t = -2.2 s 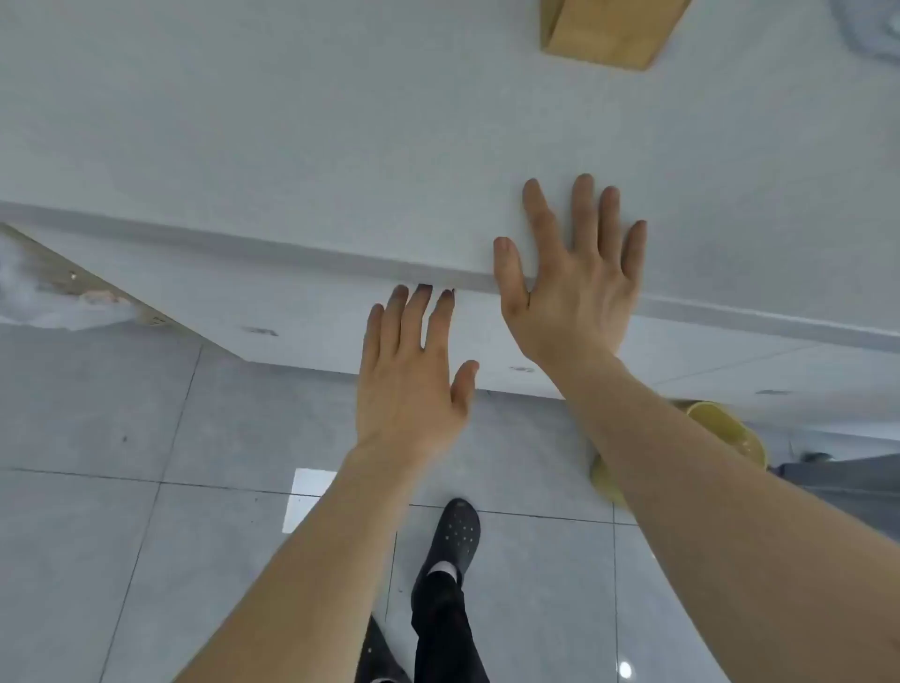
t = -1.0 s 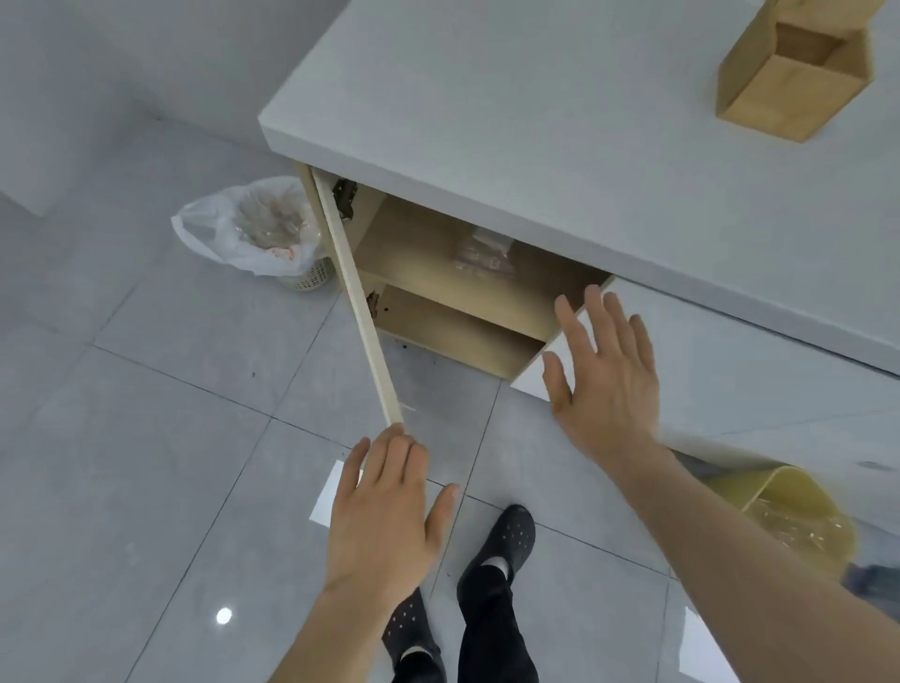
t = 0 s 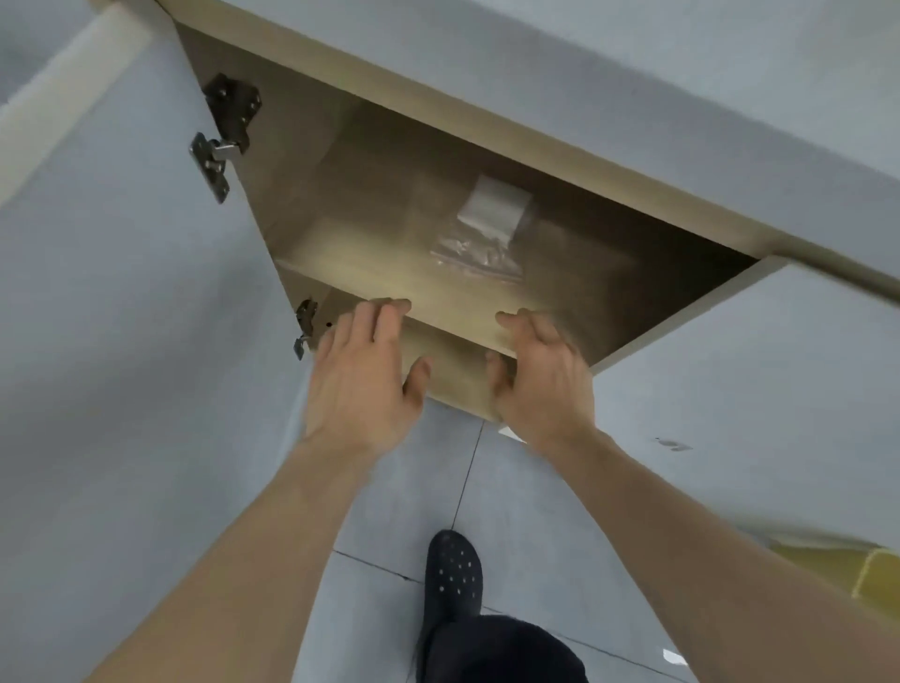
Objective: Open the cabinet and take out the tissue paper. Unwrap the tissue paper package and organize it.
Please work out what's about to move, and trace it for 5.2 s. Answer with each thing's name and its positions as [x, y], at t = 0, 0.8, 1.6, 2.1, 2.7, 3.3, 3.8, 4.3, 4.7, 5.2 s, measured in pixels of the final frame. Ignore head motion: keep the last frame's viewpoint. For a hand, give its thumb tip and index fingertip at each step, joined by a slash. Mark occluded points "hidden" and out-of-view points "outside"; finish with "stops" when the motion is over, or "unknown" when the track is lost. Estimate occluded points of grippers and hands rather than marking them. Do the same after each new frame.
white cabinet door: [134, 366] [134, 366] [134, 366] outside outside [315, 234] hidden hidden hidden hidden
white tissue stack: [495, 208] [475, 260] [391, 425] hidden hidden hidden hidden hidden hidden hidden
clear plastic zip bag: [485, 232] [467, 290] [400, 395] hidden hidden hidden hidden hidden hidden hidden
left hand: [424, 359]/[400, 310] [400, 360]/[422, 339] [332, 360]/[347, 356] unknown
right hand: [498, 359]/[501, 322] [494, 386]/[479, 346] [507, 387]/[481, 366] unknown

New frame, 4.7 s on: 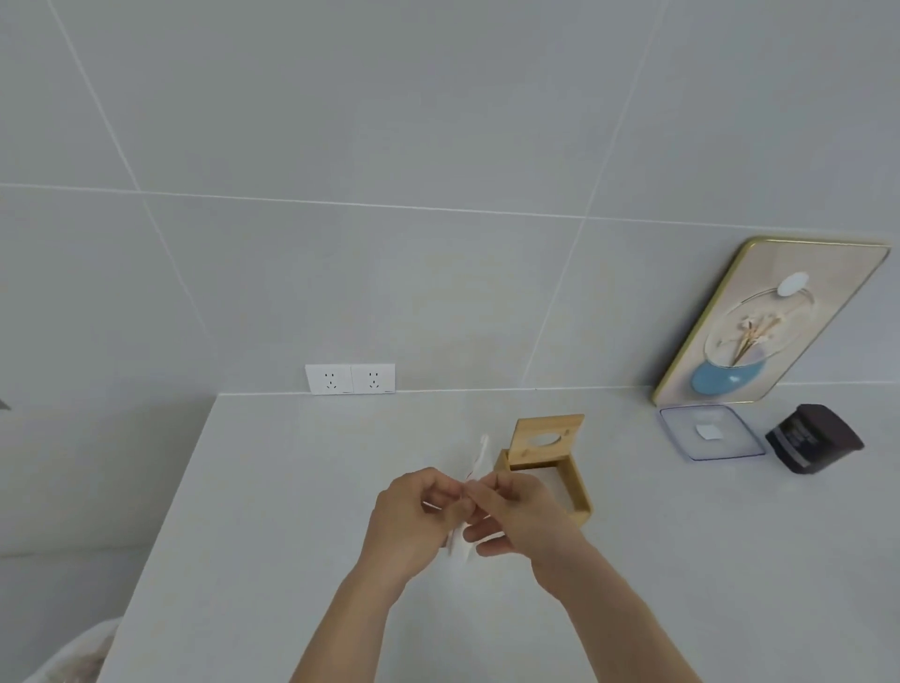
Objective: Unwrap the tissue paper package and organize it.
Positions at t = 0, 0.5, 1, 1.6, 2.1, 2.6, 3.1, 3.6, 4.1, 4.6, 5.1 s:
white tissue stack: [461, 542] [483, 472] [532, 486] [504, 468] [480, 443] [482, 443] [475, 449] [497, 447] [488, 460] [502, 453] [501, 462]
clear plastic zip bag: [467, 514] [533, 450] [614, 461] [592, 446] [571, 423] [576, 426] [551, 442] [420, 485] [440, 561] stops
left hand: [471, 501]/[470, 504] [445, 458]/[453, 465] [506, 457]/[515, 468] [509, 471]/[495, 459] [458, 430]/[468, 422] [465, 433]/[478, 424] [448, 448]/[462, 452] [360, 515]/[367, 512] [401, 515]/[374, 491] [485, 479]/[487, 462] [473, 451]/[489, 450]
right hand: [469, 485]/[466, 505] [547, 461]/[567, 473] [576, 464]/[562, 453] [565, 442]/[568, 440] [569, 453]/[546, 431] [526, 449]/[519, 447] [509, 455]/[500, 437] [517, 451]/[522, 405] [513, 460]/[522, 407] [529, 455]/[512, 429] [529, 448]/[511, 431]

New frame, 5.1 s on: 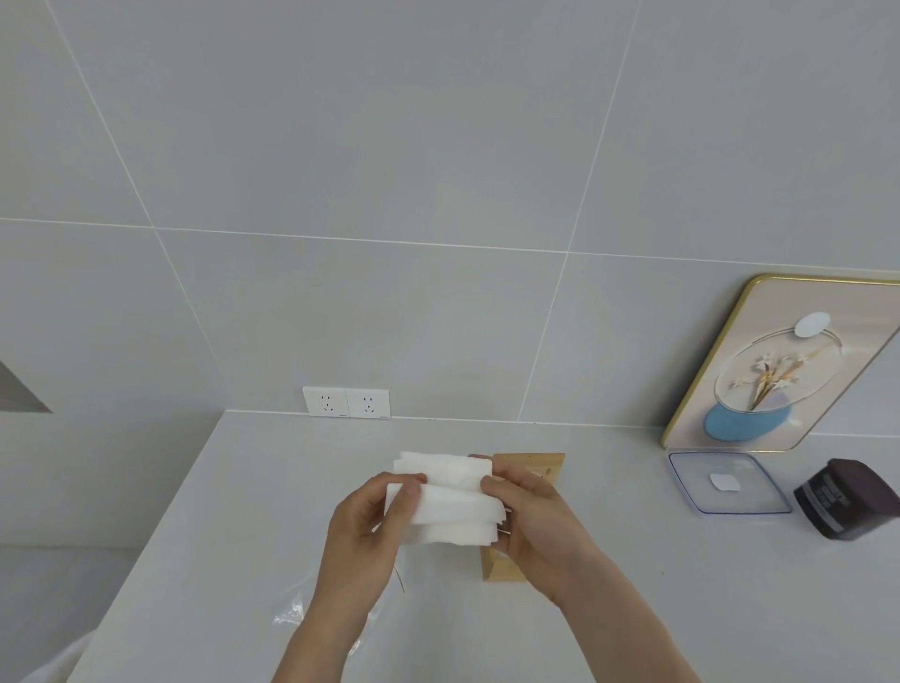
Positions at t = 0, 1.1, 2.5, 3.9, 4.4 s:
white tissue stack: [444, 499] [446, 500] [444, 499] [455, 496] [482, 502]
left hand: [411, 485]/[429, 485] [416, 505]/[428, 483] [426, 484]/[414, 483] [450, 512]/[404, 460] [484, 532]/[477, 503]
right hand: [479, 486]/[463, 467] [479, 490]/[466, 472] [481, 484]/[462, 470] [464, 515]/[476, 465] [549, 447]/[486, 479]

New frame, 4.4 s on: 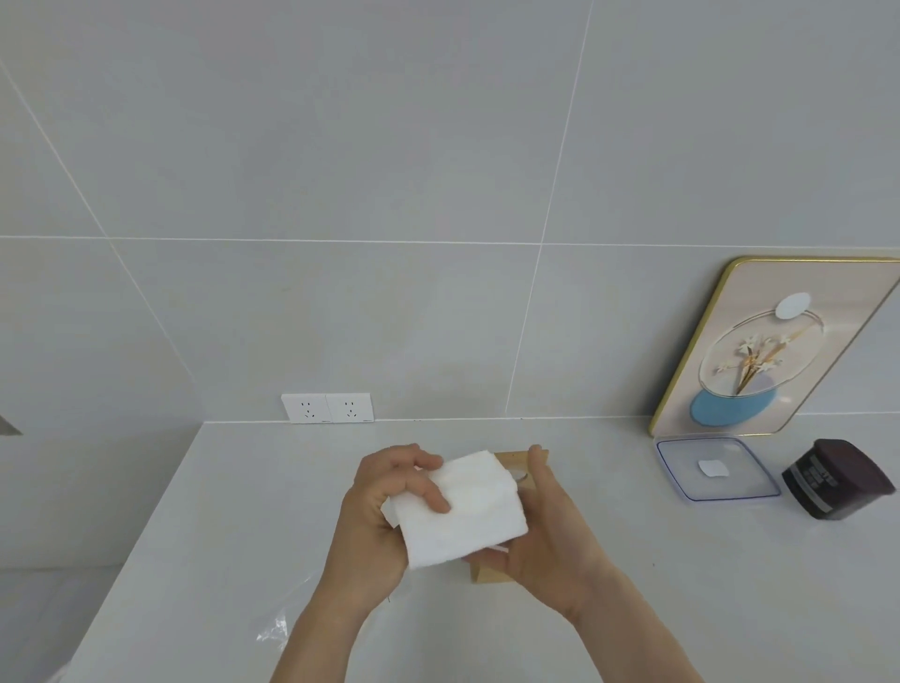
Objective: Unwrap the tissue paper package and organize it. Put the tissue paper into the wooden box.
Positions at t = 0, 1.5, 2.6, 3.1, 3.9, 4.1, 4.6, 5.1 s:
white tissue stack: [457, 508] [513, 530] [502, 536] [508, 536] [507, 543] [504, 545] [503, 537] [491, 531]
left hand: [458, 541]/[448, 512] [498, 516]/[474, 481] [494, 547]/[486, 515] [488, 528]/[482, 502] [484, 530]/[485, 505] [478, 538]/[479, 521] [487, 517]/[483, 501] [394, 507]/[377, 477]
right hand: [525, 447]/[463, 484] [547, 512]/[552, 496] [531, 538]/[529, 525] [553, 553]/[539, 519] [559, 543]/[542, 532] [560, 546]/[540, 534] [542, 517]/[534, 494] [478, 526]/[483, 511]

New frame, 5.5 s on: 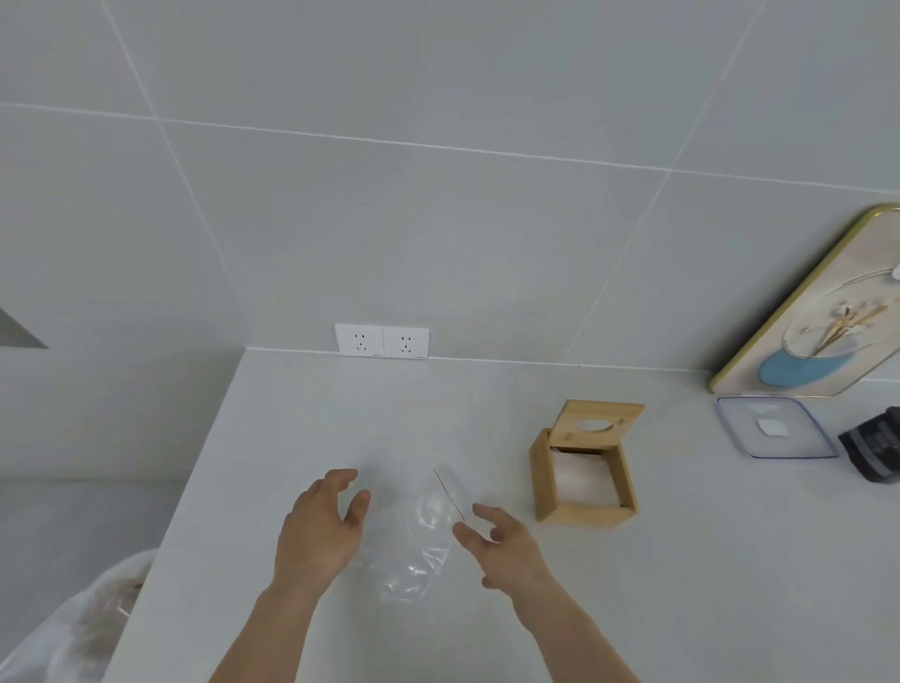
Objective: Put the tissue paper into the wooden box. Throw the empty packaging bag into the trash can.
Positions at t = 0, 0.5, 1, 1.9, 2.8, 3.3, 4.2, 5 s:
clear plastic zip bag: [415, 539] [397, 550] [477, 504] [613, 466] [682, 458] [602, 451] outside [38, 618]
left hand: [360, 490]/[353, 471] [364, 521]/[356, 491] [431, 455]/[436, 485] [579, 434]/[579, 469] [656, 451]/[657, 458] [579, 447]/[557, 418] outside outside
right hand: [452, 525]/[467, 507] [443, 530]/[444, 539] [541, 466]/[534, 473] [650, 445]/[626, 458] [728, 412]/[705, 426] [634, 448]/[627, 414] [50, 493]/[16, 482] [42, 609]/[72, 590]

